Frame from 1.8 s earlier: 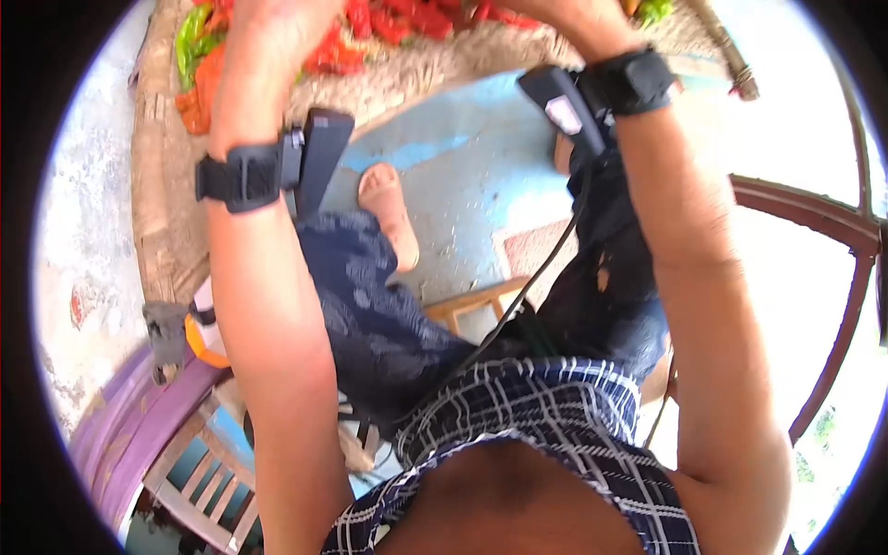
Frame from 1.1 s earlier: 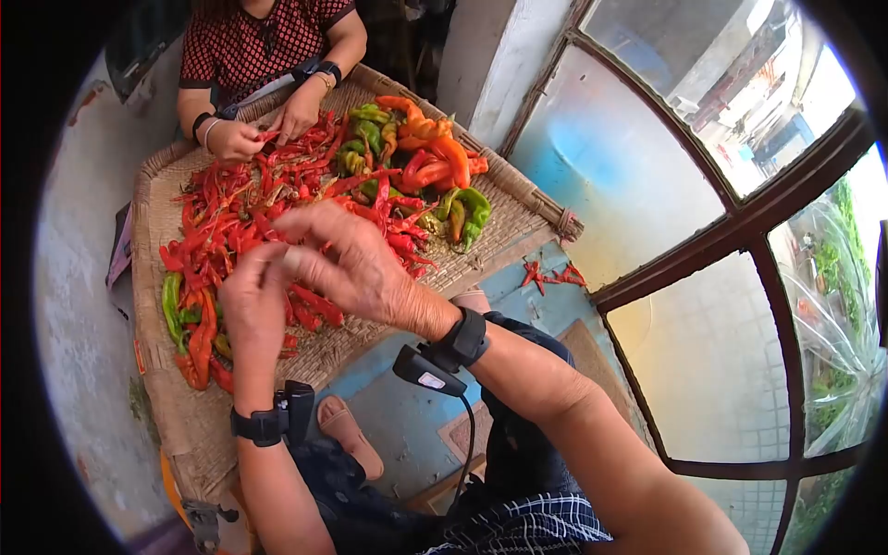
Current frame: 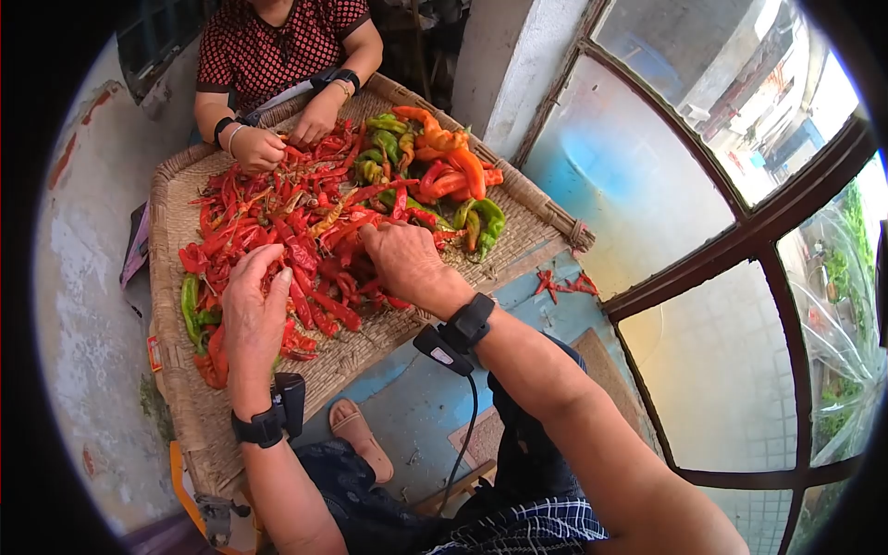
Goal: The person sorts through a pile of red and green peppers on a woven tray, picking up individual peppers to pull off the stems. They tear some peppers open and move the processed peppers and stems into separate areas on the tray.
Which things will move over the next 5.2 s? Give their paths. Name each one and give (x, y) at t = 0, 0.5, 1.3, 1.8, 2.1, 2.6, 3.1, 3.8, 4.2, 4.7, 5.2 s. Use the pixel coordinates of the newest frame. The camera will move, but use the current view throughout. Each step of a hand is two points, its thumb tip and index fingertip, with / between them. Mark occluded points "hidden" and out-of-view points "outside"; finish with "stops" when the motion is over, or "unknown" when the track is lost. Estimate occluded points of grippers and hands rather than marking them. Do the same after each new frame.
slender orange pepper: hidden hidden hidden hidden hidden hidden hidden hidden hidden (318, 267) (288, 249)
left hand: (282, 272)/(275, 248) (309, 283)/(302, 251) (288, 267)/(278, 235) (251, 248)/(246, 231) (285, 265)/(278, 237) (314, 288)/(309, 256) (317, 264)/(318, 260) (226, 240)/(216, 227) (328, 314)/(321, 291) (317, 268)/(309, 256) (287, 250)/(282, 241)
right hand: (380, 253)/(374, 239) (335, 247)/(336, 227) (378, 268)/(377, 262) (352, 259)/(342, 234) (359, 265)/(350, 244) (344, 268)/(348, 255) (338, 264)/(346, 246) (349, 276)/(342, 238) (364, 300)/(363, 281) (356, 290)/(353, 250) (342, 286)/(343, 261)

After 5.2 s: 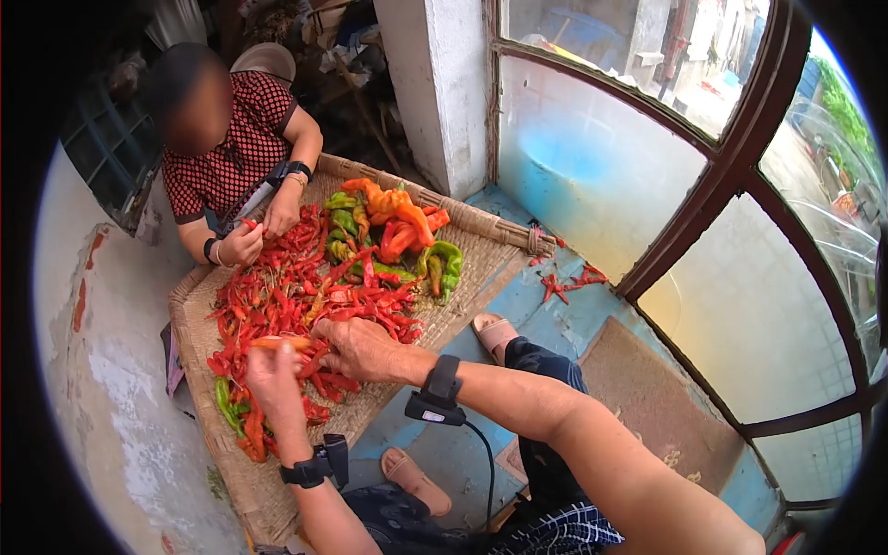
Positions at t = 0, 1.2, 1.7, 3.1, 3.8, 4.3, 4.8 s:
left hand: (279, 345)/(275, 338) (326, 375)/(316, 366) (289, 351)/(281, 346) (319, 342)/(323, 341) (332, 335)/(318, 312) (341, 323)/(337, 317) (325, 318)/(323, 317)
right hand: (329, 361)/(325, 340) (374, 347)/(370, 339) (361, 342)/(360, 332) (370, 326)/(368, 315) (359, 336)/(355, 330) (363, 332)/(362, 319) (354, 330)/(353, 314)

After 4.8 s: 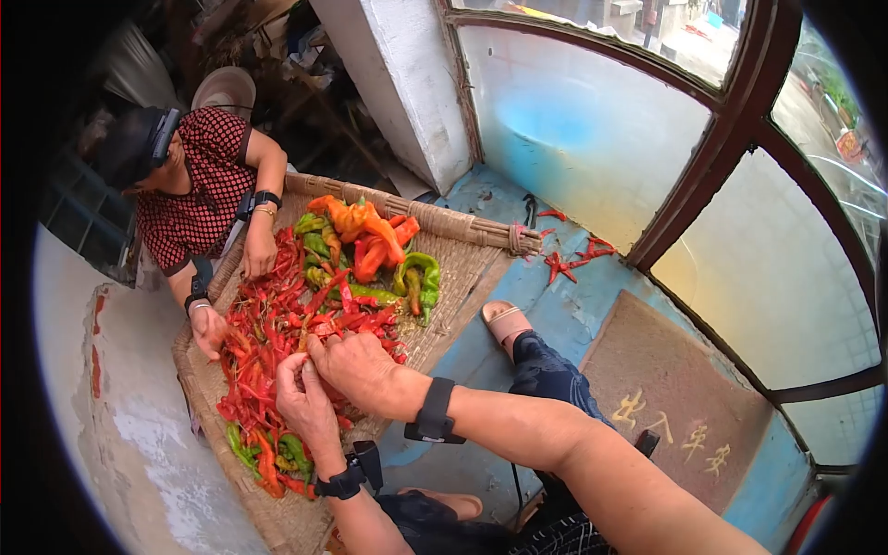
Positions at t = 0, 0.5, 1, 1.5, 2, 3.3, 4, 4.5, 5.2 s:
left hand: (305, 361)/(304, 359) (266, 375)/(265, 368) (254, 380)/(255, 371) (267, 378)/(268, 372) (288, 372)/(293, 377) (321, 369)/(325, 359) (335, 391)/(322, 361) (317, 385)/(315, 379) (237, 388)/(231, 376)
right hand: (336, 366)/(332, 350) (341, 366)/(329, 344) (320, 360)/(324, 351) (312, 390)/(311, 374) (318, 391)/(322, 376) (310, 358)/(320, 359) (329, 372)/(329, 356) (341, 379)/(335, 362) (352, 382)/(347, 366)

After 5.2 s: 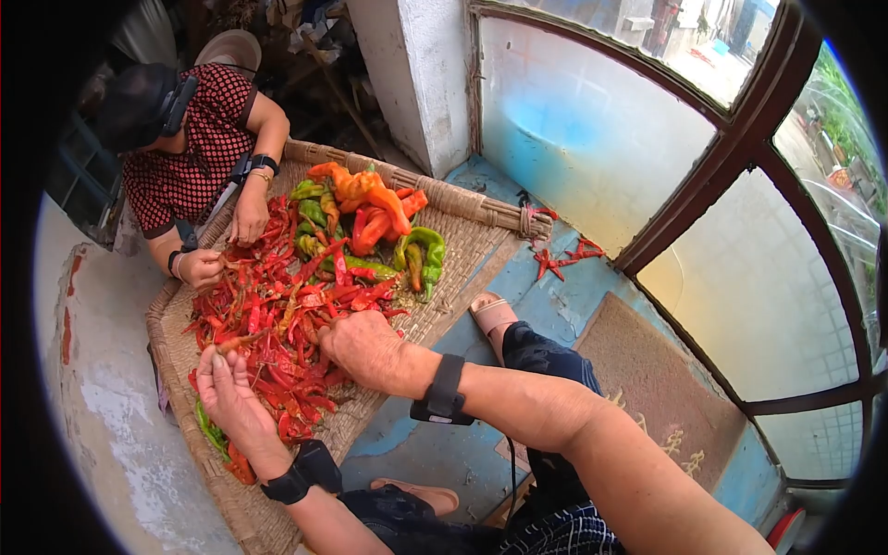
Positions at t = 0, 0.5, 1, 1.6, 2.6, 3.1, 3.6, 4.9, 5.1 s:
left hand: (215, 357)/(209, 344) (309, 357)/(301, 333) (322, 344)/(308, 323) (262, 338)/(262, 328) (263, 311)/(257, 302) (235, 326)/(223, 317) (328, 348)/(317, 328) (293, 361)/(286, 340) (270, 362)/(265, 345)
right hand: (342, 358)/(338, 341) (345, 359)/(343, 349) (306, 333)/(305, 308) (280, 319)/(283, 297) (281, 329)/(285, 323) (272, 354)/(279, 347) (255, 344)/(257, 320) (322, 357)/(315, 335) (316, 358)/(307, 337)

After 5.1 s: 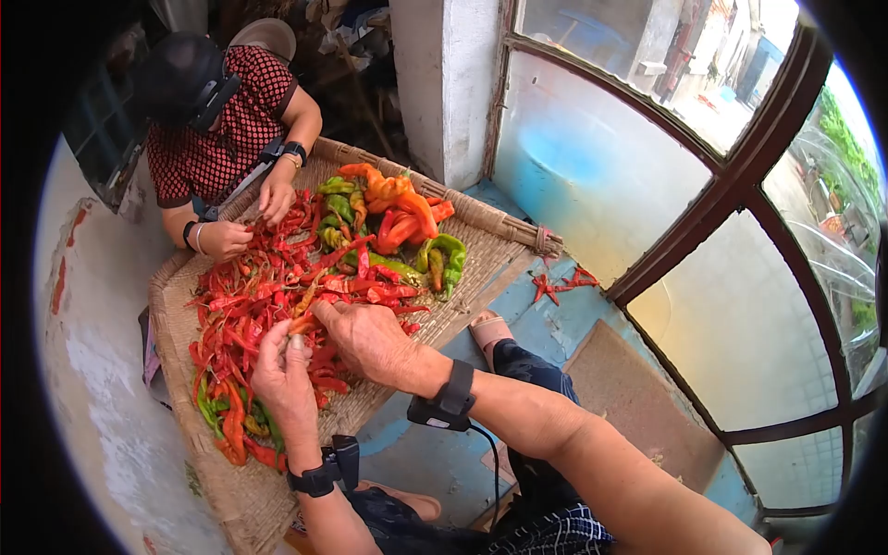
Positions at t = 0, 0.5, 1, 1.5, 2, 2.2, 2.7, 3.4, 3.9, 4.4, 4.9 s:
curved orange-red pepper: (302, 323) (265, 322) (219, 300) hidden hidden hidden hidden hidden hidden hidden hidden
left hand: (292, 337)/(288, 321) (256, 341)/(255, 331) (236, 335)/(212, 317) (302, 343)/(307, 341) (317, 374)/(324, 363) (319, 375)/(319, 365) (311, 360)/(304, 344) (310, 372)/(308, 365) (244, 348)/(226, 333) (286, 355)/(288, 353) (291, 360)/(281, 340)
right hand: (337, 340)/(332, 318) (323, 315)/(325, 306) (329, 321)/(325, 307) (321, 313)/(318, 299) (343, 342)/(341, 334) (352, 354)/(351, 348) (326, 343)/(320, 331) (328, 369)/(326, 355) (324, 376)/(324, 363) (313, 345)/(315, 341) (324, 348)/(312, 341)

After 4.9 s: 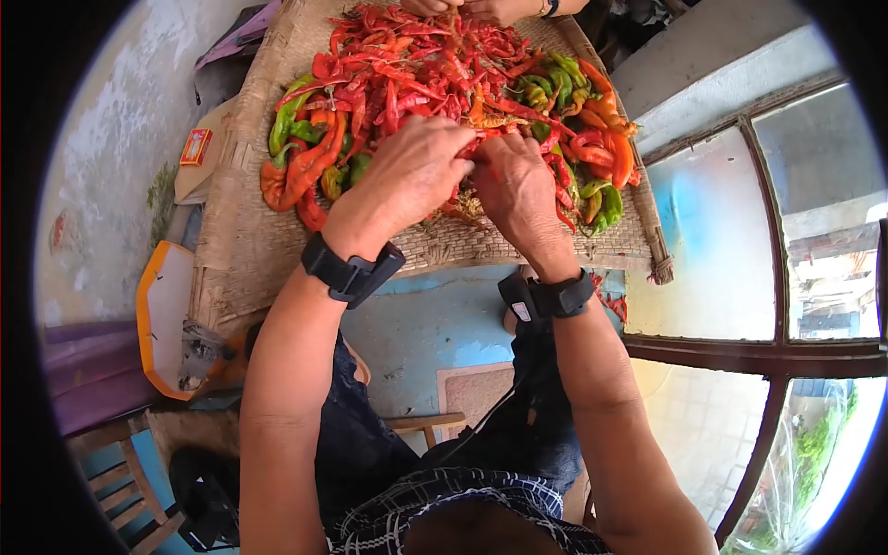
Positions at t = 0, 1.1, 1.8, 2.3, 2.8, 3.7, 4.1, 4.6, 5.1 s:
left hand: (464, 153)/(468, 127) (445, 166)/(447, 160) (469, 150)/(487, 123) (475, 159)/(469, 148) (392, 68)/(387, 26) (423, 79)/(416, 46) (463, 144)/(471, 118) (496, 167)/(511, 144) (431, 88)/(422, 60)
right hand: (482, 172)/(477, 156) (487, 180)/(489, 157) (519, 184)/(509, 165) (510, 178)/(513, 159) (523, 190)/(527, 174) (508, 196)/(519, 190) (524, 187)/(527, 168) (541, 173)/(534, 160) (516, 182)/(515, 165)

